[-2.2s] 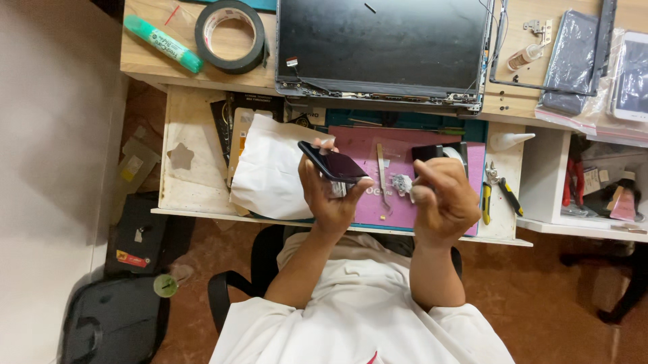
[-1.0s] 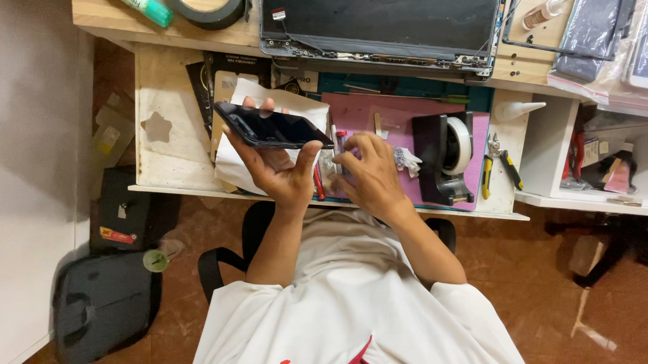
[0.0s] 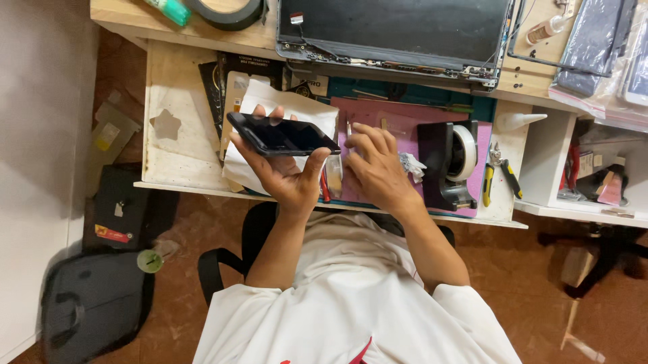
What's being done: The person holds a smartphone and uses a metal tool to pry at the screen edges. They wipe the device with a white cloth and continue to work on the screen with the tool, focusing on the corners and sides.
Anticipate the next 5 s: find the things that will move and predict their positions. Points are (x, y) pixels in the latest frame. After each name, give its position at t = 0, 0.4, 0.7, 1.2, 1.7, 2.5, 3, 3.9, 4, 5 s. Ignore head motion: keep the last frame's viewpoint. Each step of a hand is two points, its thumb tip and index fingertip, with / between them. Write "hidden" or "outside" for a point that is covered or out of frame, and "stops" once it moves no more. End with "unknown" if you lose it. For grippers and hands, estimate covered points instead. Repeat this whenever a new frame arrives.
black smartphone: (283, 135) (323, 145) (340, 151) (338, 155) (336, 154) (312, 144) (286, 154) (271, 161) (272, 160) (291, 161)
left hand: (325, 149)/(238, 135) (361, 153)/(283, 148) (358, 152)/(326, 162) (358, 156)/(338, 179) (352, 155)/(342, 183) (353, 159)/(260, 152) (324, 169)/(224, 147) (308, 177)/(208, 148) (308, 176)/(208, 148) (336, 169)/(233, 159)
right hand: (345, 160)/(352, 166) (364, 176)/(367, 179) (372, 167)/(369, 175) (374, 173)/(373, 180) (374, 175)/(372, 179) (400, 143)/(398, 142) (394, 141)/(393, 136) (381, 138)/(376, 129) (376, 140)/(369, 129) (353, 129)/(360, 131)

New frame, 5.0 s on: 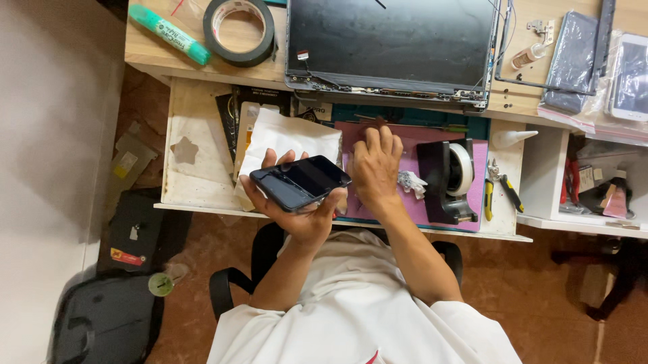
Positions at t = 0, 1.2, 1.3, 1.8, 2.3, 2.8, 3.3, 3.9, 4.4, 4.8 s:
black smartphone: (300, 182) (357, 163) (355, 163) (351, 169) (353, 171) (354, 173) (362, 176) (369, 179) (378, 180) (371, 180)
left hand: (341, 189)/(248, 182) (363, 165)/(314, 166) (363, 167)/(315, 167) (348, 171)/(313, 180) (361, 173)/(313, 182) (364, 178)/(315, 187) (369, 187)/(316, 193) (383, 185)/(328, 189) (401, 184)/(338, 192) (401, 186)/(324, 185)
right hand: (357, 152)/(364, 154) (394, 184)/(392, 190) (393, 185)/(392, 191) (392, 194)/(395, 202) (390, 198)/(394, 206) (387, 205)/(393, 212) (389, 211)/(396, 207) (396, 218)/(401, 213) (397, 220)/(399, 169) (388, 220)/(399, 149)

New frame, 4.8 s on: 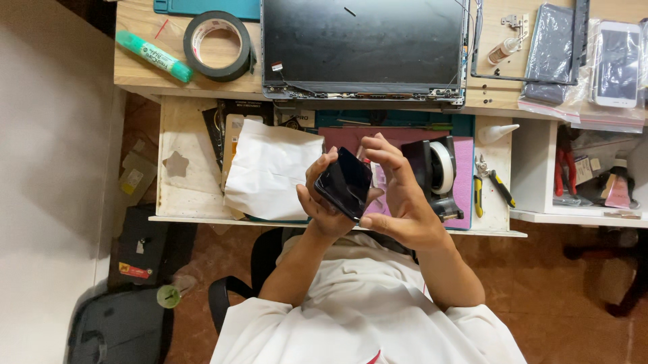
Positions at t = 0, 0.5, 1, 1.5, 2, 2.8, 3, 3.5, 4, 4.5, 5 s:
black smartphone: (344, 184) (342, 183) (339, 187) (337, 192) (335, 194) (294, 183) (293, 183) (312, 189) (315, 190) stops
metal tweezers: (372, 158) (372, 158) (372, 158) (372, 158) (372, 158) (370, 172) (381, 173) (410, 263) (408, 256) (390, 259) (390, 254)
left hand: (376, 188)/(296, 191) (376, 187)/(294, 183) (367, 180)/(288, 207) (363, 181)/(291, 229) (364, 182)/(289, 227) (332, 183)/(235, 197) (333, 185)/(235, 191) (350, 186)/(259, 200) (350, 182)/(269, 209) (350, 181)/(268, 211) (358, 191)/(271, 209)
right hand: (357, 222)/(364, 153) (357, 222)/(372, 206) (352, 230)/(365, 233) (359, 237)/(368, 240) (359, 236)/(373, 239) (372, 187)/(377, 164) (382, 193)/(391, 159) (405, 245)/(420, 236) (406, 251)/(405, 234) (383, 251)/(387, 239) (397, 245)/(397, 237)

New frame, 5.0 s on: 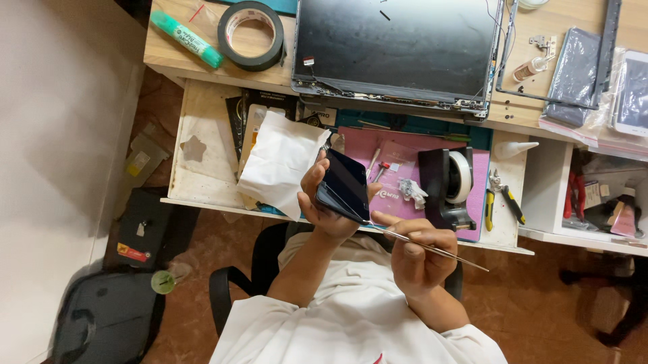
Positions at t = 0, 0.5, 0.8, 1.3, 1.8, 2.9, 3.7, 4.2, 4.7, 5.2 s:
left hand: (380, 190)/(295, 199) (375, 185)/(293, 202) (380, 196)/(296, 202) (380, 198)/(296, 202) (381, 198)/(295, 202) (385, 203)/(295, 200) unknown
right hand: (419, 246)/(417, 239) (411, 246)/(410, 238) (410, 242)/(409, 237) (406, 242)/(405, 237) (406, 245)/(404, 239) (404, 244)/(403, 238) (402, 244)/(403, 237) (407, 244)/(406, 239) stops

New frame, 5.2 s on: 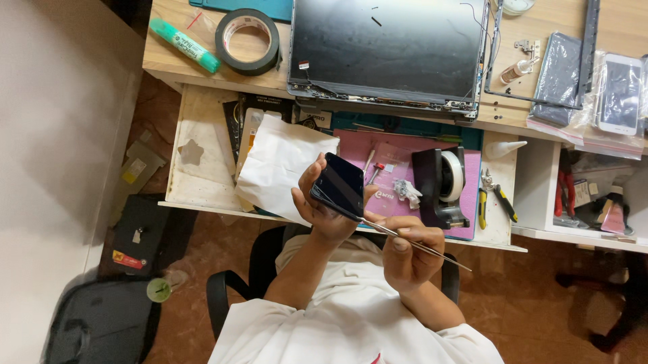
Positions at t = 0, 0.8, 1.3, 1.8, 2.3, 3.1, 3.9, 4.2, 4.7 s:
left hand: (378, 204)/(294, 195) (379, 198)/(295, 195) (374, 189)/(291, 193) (378, 204)/(292, 192) (379, 204)/(294, 191) (379, 197)/(293, 188) stops

